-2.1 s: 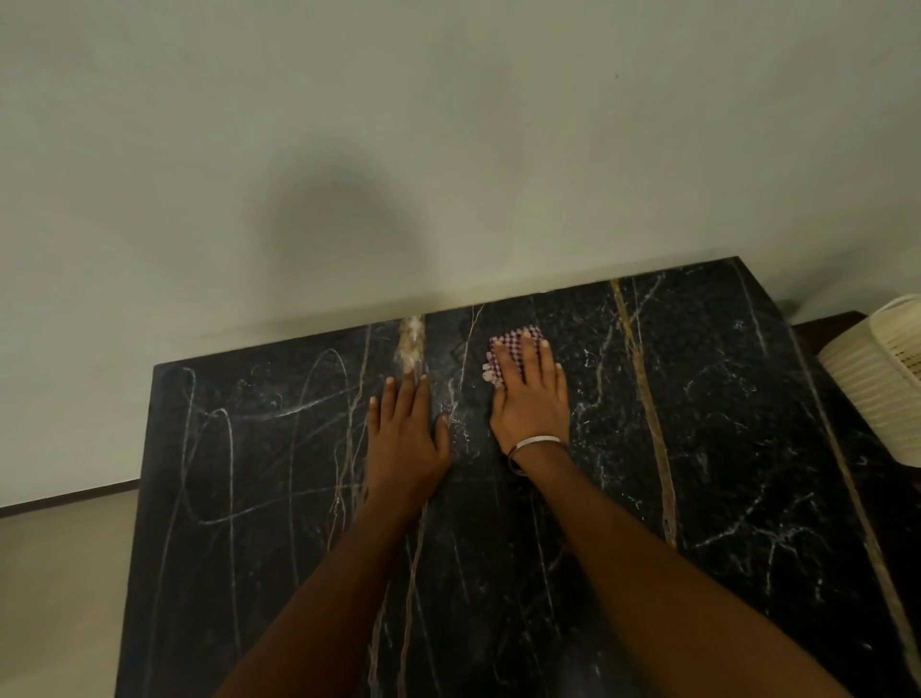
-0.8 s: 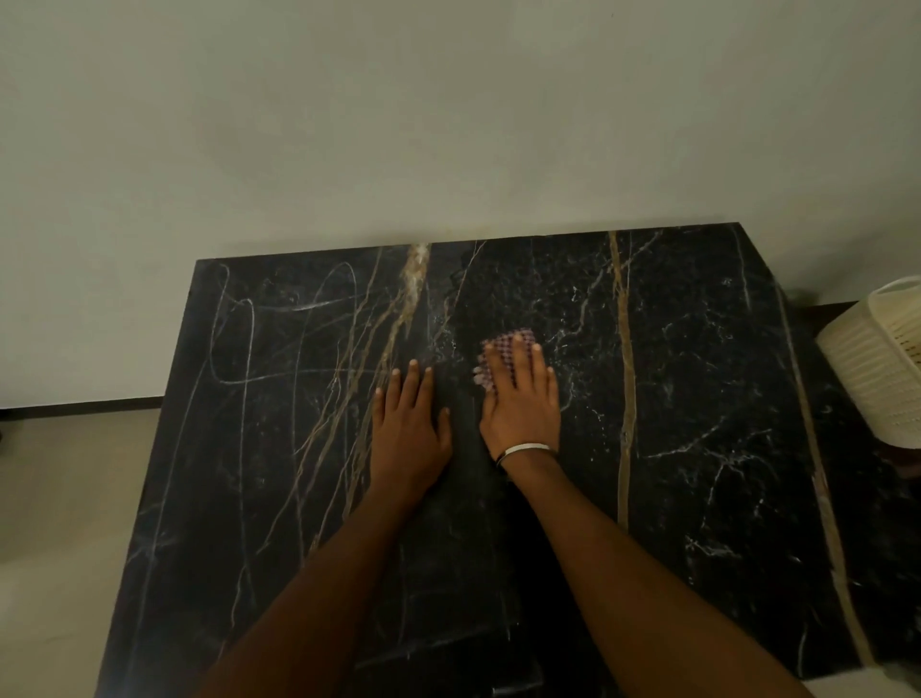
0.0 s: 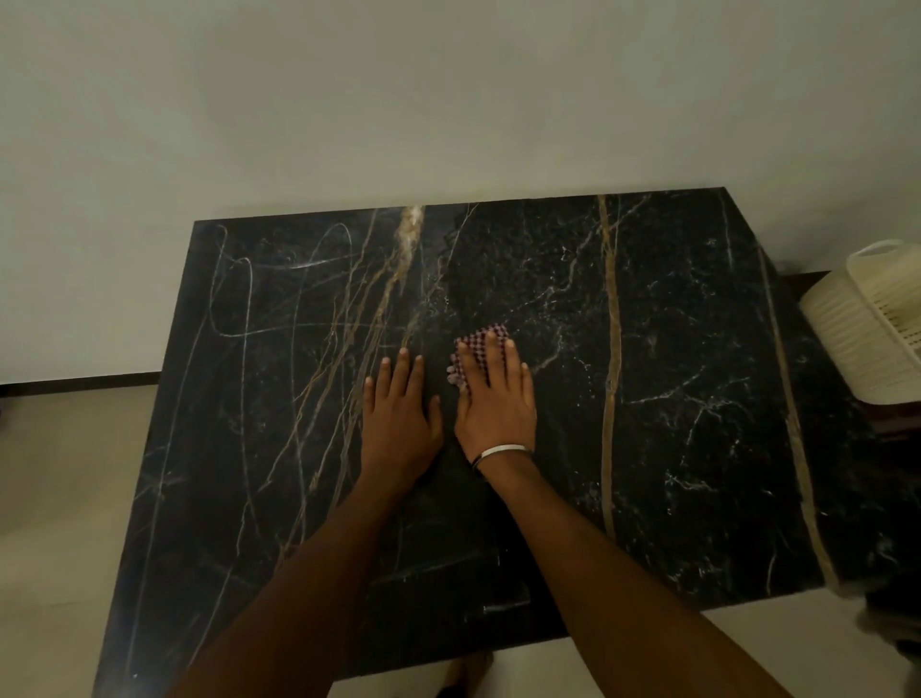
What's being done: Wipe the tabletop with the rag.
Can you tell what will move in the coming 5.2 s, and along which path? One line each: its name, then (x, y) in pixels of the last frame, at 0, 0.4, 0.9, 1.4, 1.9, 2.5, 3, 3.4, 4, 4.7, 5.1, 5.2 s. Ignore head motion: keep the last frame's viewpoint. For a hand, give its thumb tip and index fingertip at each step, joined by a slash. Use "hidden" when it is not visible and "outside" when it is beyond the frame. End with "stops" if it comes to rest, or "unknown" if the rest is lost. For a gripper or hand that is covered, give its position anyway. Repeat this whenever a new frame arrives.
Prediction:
purple checkered rag: (479, 354) (487, 381) (487, 422) (489, 447) (491, 490) (527, 533) (523, 575) (451, 582) (436, 565) (389, 531) (385, 504) (419, 488)
left hand: (434, 394)/(414, 352) (437, 422)/(418, 377) (439, 459)/(419, 411) (436, 487)/(416, 436) (427, 531)/(407, 474) (425, 574)/(404, 516) (413, 618)/(389, 559) (380, 626)/(359, 565) (327, 605)/(314, 542) (309, 575)/(298, 512) (312, 545)/(301, 485) (312, 535)/(300, 476)
right hand: (467, 392)/(470, 346) (470, 416)/(476, 367) (470, 463)/(474, 411) (470, 490)/(477, 435) (483, 536)/(490, 479) (508, 573)/(523, 515) (505, 614)/(520, 553) (434, 623)/(442, 562) (405, 600)/(429, 540) (374, 570)/(388, 511) (368, 542)/(380, 485) (400, 524)/(413, 469)

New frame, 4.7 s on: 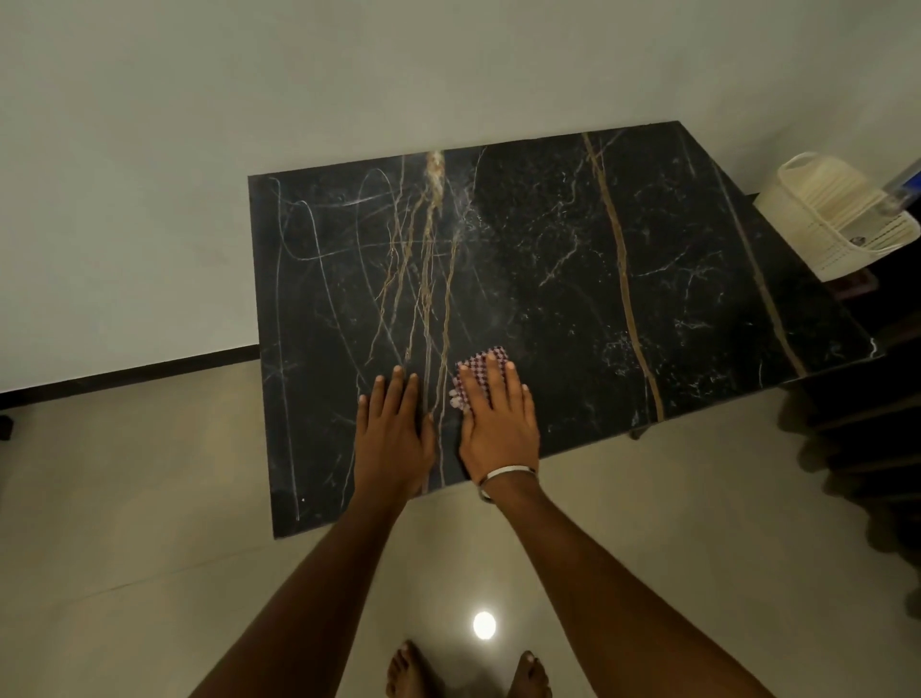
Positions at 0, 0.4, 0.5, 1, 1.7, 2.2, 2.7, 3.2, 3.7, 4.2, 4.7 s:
purple checkered rag: (481, 376) (472, 359) (496, 345) (489, 312) (461, 278) (457, 255) (461, 228) (460, 213) (442, 199) (435, 181) (432, 160)
left hand: (427, 411)/(407, 370) (423, 392)/(404, 352) (421, 386)/(402, 346) (420, 351)/(402, 316) (419, 308)/(400, 278) (412, 285)/(394, 256) (400, 265)/(381, 234) (397, 250)/(379, 221) (394, 227)/(378, 201) (395, 210)/(378, 184) (385, 193)/(369, 167)
right hand: (473, 407)/(478, 360) (463, 390)/(466, 345) (484, 376)/(489, 331) (476, 340)/(481, 299) (453, 308)/(450, 270) (454, 278)/(452, 241) (451, 253)/(456, 218) (442, 238)/(448, 204) (433, 224)/(434, 191) (428, 201)/(430, 170) (426, 182)/(425, 151)

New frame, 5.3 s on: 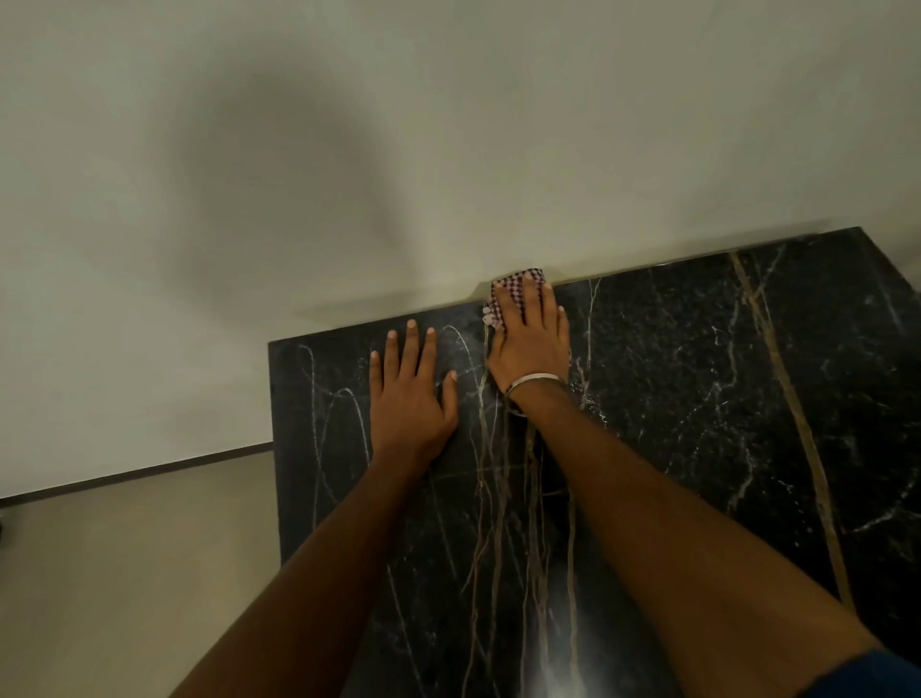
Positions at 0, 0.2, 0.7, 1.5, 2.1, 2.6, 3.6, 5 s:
purple checkered rag: (515, 296) (460, 315) (451, 342) (474, 416) (521, 473) (547, 522) (575, 663) outside
left hand: (449, 372)/(425, 327) (436, 383)/(414, 335) (421, 408)/(398, 362) (436, 477)/(412, 426) (456, 553)/(428, 496) (466, 620)/(436, 557) outside/(444, 694) outside
right hand: (507, 327)/(512, 281) (449, 351)/(447, 302) (447, 378)/(443, 329) (467, 456)/(465, 401) (517, 515)/(515, 456) (536, 565)/(534, 505) outside/(560, 642) outside

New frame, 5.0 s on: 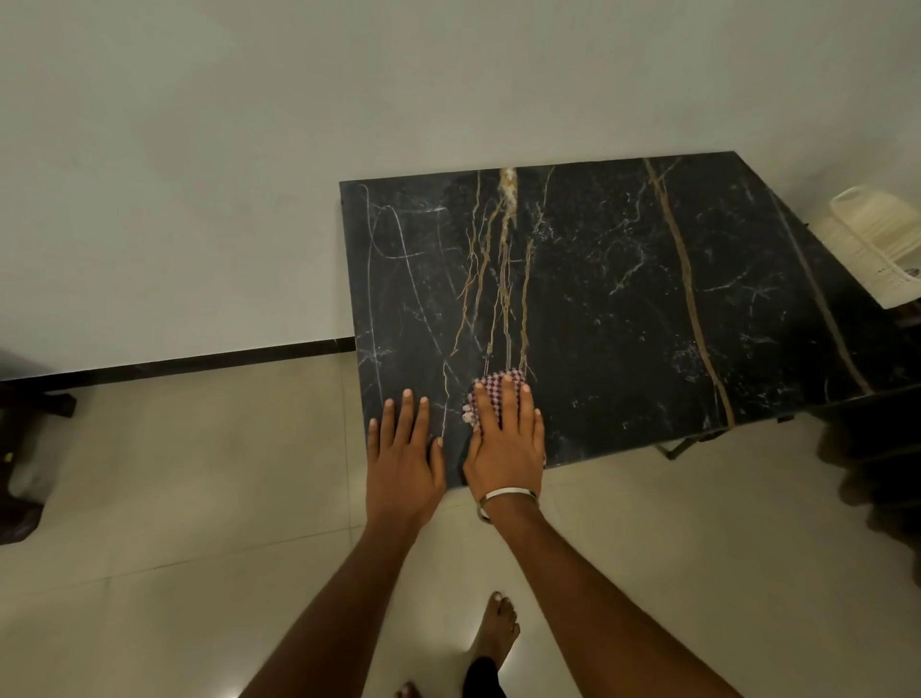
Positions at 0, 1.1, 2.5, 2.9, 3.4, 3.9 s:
purple checkered rag: (495, 397) (469, 350) (461, 260) (458, 236) (438, 214) (431, 193)
left hand: (434, 436)/(418, 394) (420, 387)/(402, 350) (416, 294)/(401, 263) (411, 268)/(399, 239) (405, 239)/(395, 212) (402, 220)/(392, 194)
right hand: (474, 427)/(487, 381) (462, 375)/(466, 334) (447, 285)/(450, 249) (443, 258)/(447, 225) (427, 236)/(431, 205) (423, 213)/(424, 184)

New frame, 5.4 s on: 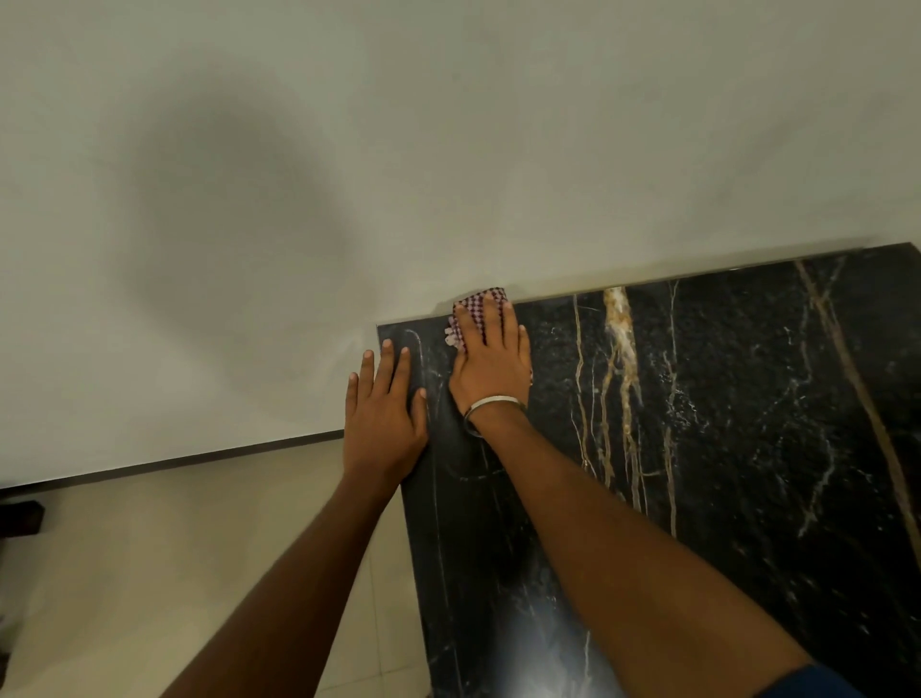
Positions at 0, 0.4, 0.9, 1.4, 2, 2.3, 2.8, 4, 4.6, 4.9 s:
purple checkered rag: (478, 317) (480, 341) (490, 394) (493, 468) (551, 542) (553, 600) (589, 681) outside outside outside
left hand: (420, 389)/(399, 345) (421, 418)/(401, 372) (436, 461)/(417, 412) (462, 527)/(438, 473) (492, 626)/(465, 563) (504, 684)/(472, 616) outside outside outside outside
right hand: (466, 350)/(469, 302) (470, 375)/(471, 326) (474, 434)/(474, 381) (484, 512)/(478, 454) (540, 587)/(537, 524) (548, 648)/(541, 584) outside/(578, 660) outside outside outside

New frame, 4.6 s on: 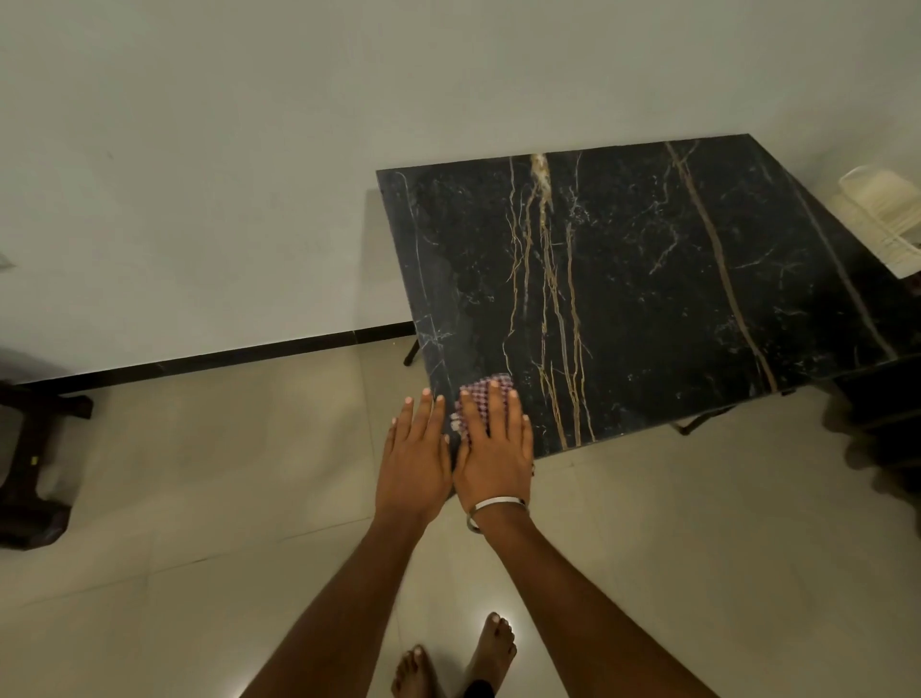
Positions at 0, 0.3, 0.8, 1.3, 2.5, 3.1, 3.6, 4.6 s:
purple checkered rag: (484, 403) (476, 386) (449, 348) (440, 308) (414, 220) (402, 183) (404, 163) (391, 182)
left hand: (460, 441)/(438, 393) (447, 422)/(431, 381) (432, 381)/(414, 348) (418, 350)/(402, 318) (385, 259)/(374, 237) (384, 229)/(374, 209) (384, 213)/(375, 194) (394, 233)/(379, 208)
right hand: (458, 434)/(472, 386) (450, 415)/(462, 370) (432, 377)/(437, 334) (422, 336)/(427, 294) (397, 244)/(401, 209) (394, 202)/(395, 174) (398, 181)/(398, 156) (380, 206)/(380, 178)

